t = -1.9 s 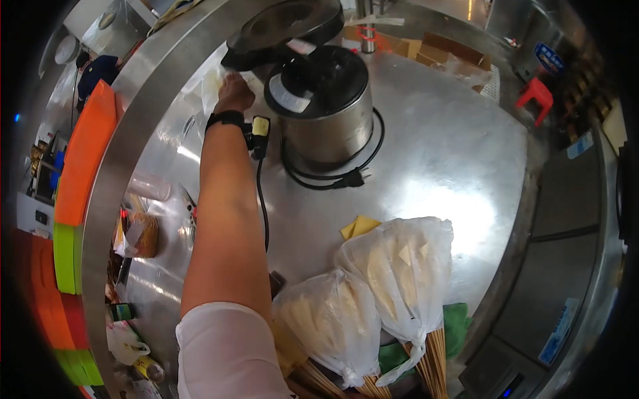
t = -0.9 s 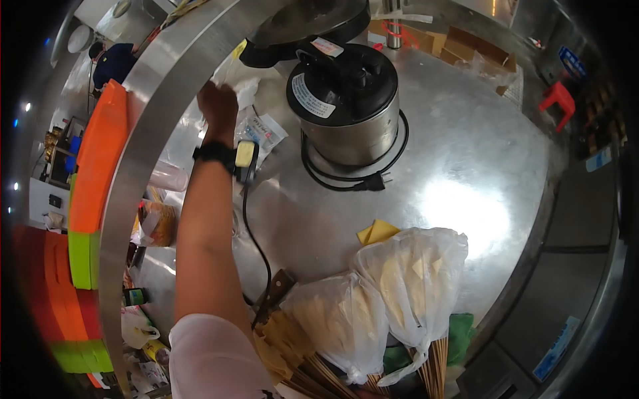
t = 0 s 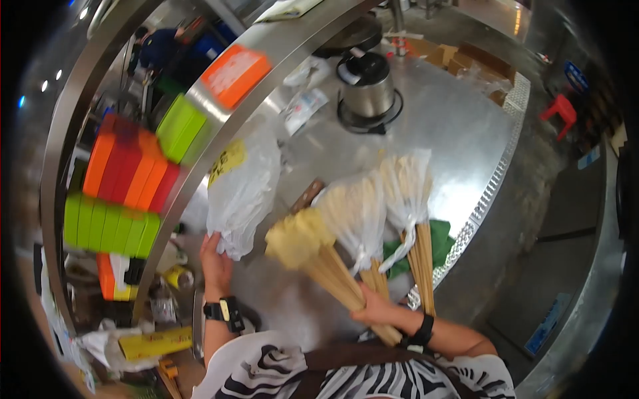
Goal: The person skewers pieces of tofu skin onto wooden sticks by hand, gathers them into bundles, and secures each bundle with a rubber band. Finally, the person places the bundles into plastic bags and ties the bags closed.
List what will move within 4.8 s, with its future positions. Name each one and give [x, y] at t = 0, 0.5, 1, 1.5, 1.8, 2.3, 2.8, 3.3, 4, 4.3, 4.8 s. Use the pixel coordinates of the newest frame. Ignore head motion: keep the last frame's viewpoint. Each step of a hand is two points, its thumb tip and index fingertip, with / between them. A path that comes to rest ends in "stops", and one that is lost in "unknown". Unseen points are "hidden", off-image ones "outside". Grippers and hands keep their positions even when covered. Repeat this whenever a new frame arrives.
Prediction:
bundle of tofu skin skewers: [324, 267] [321, 294] [326, 333] [304, 333] [268, 340] [307, 359] [314, 354] [275, 364] [275, 364] [269, 367] [266, 346]
white plastic bag: [243, 188] [199, 284] [238, 308] [234, 317] [268, 335] [255, 307] [222, 312] [237, 307] [192, 342] [217, 352] [196, 293]
left hand: [216, 232]/[219, 223] [186, 320]/[183, 314] [240, 341]/[235, 335] [260, 343]/[234, 327] [285, 354]/[290, 349] [224, 327]/[229, 318] [219, 337]/[220, 327] [222, 329]/[227, 324] [206, 361]/[206, 353] [203, 356]/[204, 348] [202, 345]/[187, 337]
right hand: [350, 314]/[349, 286] [355, 342]/[350, 321] [368, 383]/[364, 354] [349, 388]/[346, 359] [322, 390]/[313, 363] outside/[344, 377] outside/[351, 378] outside/[316, 382] outside/[315, 377] [336, 398]/[313, 377] [322, 396]/[310, 370]

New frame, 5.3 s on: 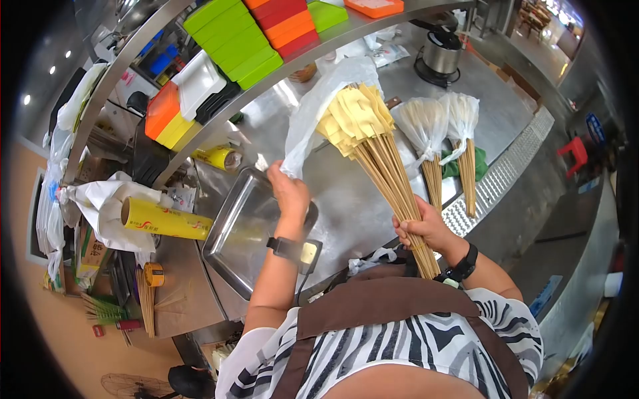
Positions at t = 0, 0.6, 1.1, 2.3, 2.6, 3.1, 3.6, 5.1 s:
bundle of tofu skin skewers: [375, 155] [380, 154] [367, 165] [371, 150] [361, 132] [339, 154] [335, 166] [348, 221]
white plastic bag: [321, 100] [319, 94] [311, 93] [336, 114] [339, 93] [351, 104] [354, 113] [340, 178]
left hand: [291, 178]/[283, 163] [261, 138]/[259, 133] [274, 90]/[280, 90] [306, 176]/[317, 172] [274, 156]/[262, 147] [358, 188]/[356, 172] [361, 212]/[362, 198] [315, 228]/[317, 228]
right hand: [403, 226]/[397, 205] [416, 233]/[406, 211] [410, 239]/[396, 217] [393, 211]/[391, 184] [372, 199]/[375, 168] [346, 218]/[361, 176] [398, 131]/[414, 111] [389, 238]/[391, 235]

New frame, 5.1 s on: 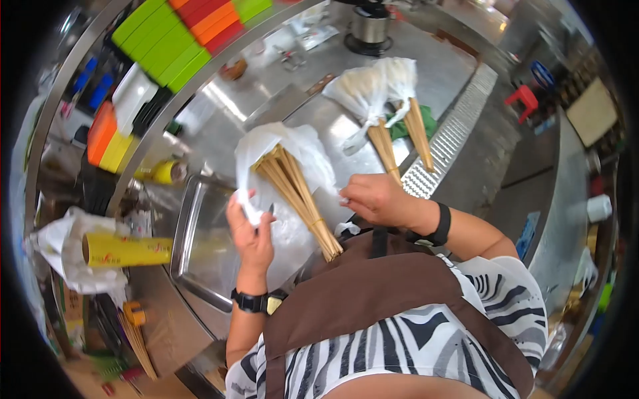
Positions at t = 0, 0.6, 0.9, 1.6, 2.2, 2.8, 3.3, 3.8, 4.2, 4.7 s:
white plastic bag: [282, 152] [304, 155] [306, 151] [302, 148] [301, 145] [273, 152] [279, 157] [275, 158] [276, 156] [296, 146]
left hand: [268, 212]/[270, 211] [324, 218]/[315, 180] [328, 192]/[323, 175] [315, 188]/[316, 178] [309, 186]/[308, 187] [291, 187]/[287, 185] [271, 209]/[265, 218] [246, 184]/[263, 197] [250, 186]/[269, 199] [311, 188]/[308, 175]
right hand: [349, 203]/[350, 198] [332, 231]/[333, 224] [323, 197]/[311, 187] [318, 191]/[311, 181] [325, 203]/[319, 195] [298, 181]/[285, 181] [339, 161]/[338, 163] [300, 153]/[305, 164] [299, 175]/[301, 174] [311, 166]/[300, 168]

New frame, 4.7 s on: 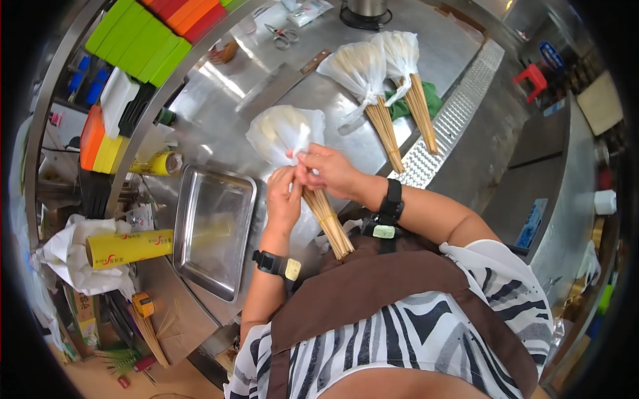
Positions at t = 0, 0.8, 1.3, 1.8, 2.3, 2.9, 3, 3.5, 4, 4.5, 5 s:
bundle of tofu skin skewers: [308, 188] [308, 188] [308, 188] [308, 188] [302, 159] [365, 98] [366, 100] [351, 95] [327, 120] [328, 114] [336, 119]
white plastic bag: [285, 134] [285, 132] [281, 130] [283, 131] [295, 112] [356, 61] [354, 64] [349, 58] [328, 75] [328, 68] [315, 83]
bagged bundle of skewers: [368, 95] [368, 95] [368, 95] [368, 95] [368, 95] [380, 92] [382, 85] [380, 75] [364, 92] [361, 75] [361, 75]
bagged bundle of skewers: [408, 78] [408, 78] [408, 78] [408, 78] [406, 74] [436, 66] [446, 74] [486, 120] [449, 65] [429, 53] [429, 53]
loose piece of tofu skin: hidden hidden hidden hidden hidden [381, 41] [381, 41] [381, 41] [381, 41] [373, 40] [335, 85]
left hand: [303, 178]/[300, 164] [305, 184]/[304, 180] [296, 169]/[294, 166] [299, 192]/[293, 193] [333, 188]/[329, 188] [404, 134]/[389, 125] [402, 131]/[389, 123] [373, 107]/[388, 105] [350, 145]/[347, 140] [347, 148]/[326, 152] [324, 191]/[310, 192]
right hand: [300, 155]/[289, 157] [324, 182]/[319, 178] [301, 164]/[295, 166] [313, 167]/[315, 163] [420, 123]/[435, 108] [446, 126]/[447, 125] [454, 136]/[457, 134] [475, 174]/[478, 173] [441, 104]/[443, 108] [383, 38]/[377, 34] [377, 51]/[378, 43]

